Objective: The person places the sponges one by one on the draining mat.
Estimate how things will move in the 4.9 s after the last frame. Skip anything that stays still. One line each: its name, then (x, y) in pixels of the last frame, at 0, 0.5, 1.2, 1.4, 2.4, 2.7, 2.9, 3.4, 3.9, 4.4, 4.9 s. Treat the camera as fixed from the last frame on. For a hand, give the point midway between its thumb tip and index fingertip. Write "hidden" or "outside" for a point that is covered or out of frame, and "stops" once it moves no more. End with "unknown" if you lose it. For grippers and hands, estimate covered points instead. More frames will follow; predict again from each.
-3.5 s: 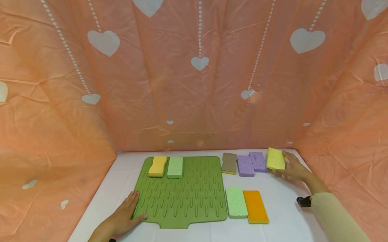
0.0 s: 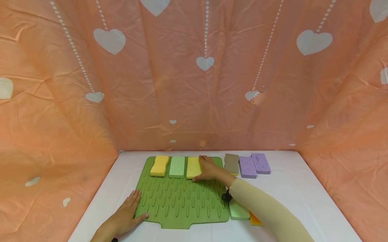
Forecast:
right hand: (194, 167) (193, 168) (195, 167) (196, 165) (221, 161) (229, 160) (236, 160) (248, 160) (255, 160) (257, 159) (257, 163)

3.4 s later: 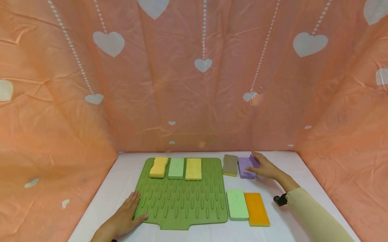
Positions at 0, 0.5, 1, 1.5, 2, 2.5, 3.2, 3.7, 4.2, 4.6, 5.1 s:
purple sponge: (255, 161) (255, 161) (255, 161) (255, 161) (260, 164) (261, 164) (262, 162) (260, 158) (243, 156) (230, 159) (220, 162)
right hand: (247, 160) (253, 160) (255, 160) (255, 163) (257, 164) (259, 165) (262, 164) (259, 159) (242, 158) (228, 160) (218, 163)

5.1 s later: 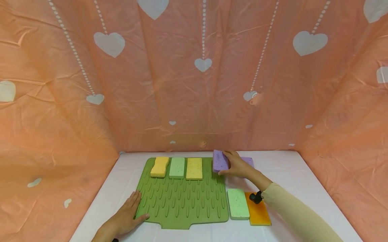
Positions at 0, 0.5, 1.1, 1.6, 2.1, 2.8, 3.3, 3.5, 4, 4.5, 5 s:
purple sponge: (220, 161) (214, 165) stops
right hand: (219, 162) (212, 165) (210, 167) (210, 167) (218, 164) (239, 175) (246, 189) (250, 193) (252, 203) (255, 206) (257, 208)

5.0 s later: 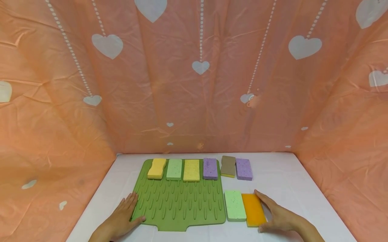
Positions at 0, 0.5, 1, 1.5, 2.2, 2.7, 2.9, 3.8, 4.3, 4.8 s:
orange sponge: (254, 210) (255, 209) (260, 199) (243, 189) (214, 186) (195, 187) (189, 188) (168, 190) (158, 196) (154, 196)
right hand: (254, 210) (256, 209) (260, 200) (245, 191) (215, 187) (196, 188) (190, 188) (168, 190) (158, 195) (154, 195)

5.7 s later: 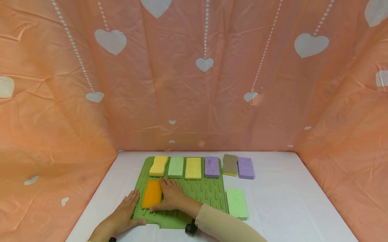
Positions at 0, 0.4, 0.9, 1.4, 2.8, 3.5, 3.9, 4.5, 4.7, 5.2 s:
light green sponge: (237, 204) (237, 204) (237, 204) (237, 204) (237, 204) (237, 204) (242, 203) (241, 204) (242, 202) (240, 196)
right hand: (152, 193) (153, 193) (162, 190) (182, 188) (234, 198) (238, 203) (238, 203) (238, 204) (239, 202) (237, 195)

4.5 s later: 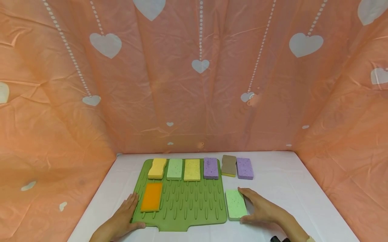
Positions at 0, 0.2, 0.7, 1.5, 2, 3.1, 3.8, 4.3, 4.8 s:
light green sponge: (236, 205) (237, 203) (234, 197) (213, 192) (199, 192) (175, 196) (170, 197) stops
right hand: (237, 205) (238, 203) (236, 196) (215, 192) (200, 192) (176, 195) (170, 196) stops

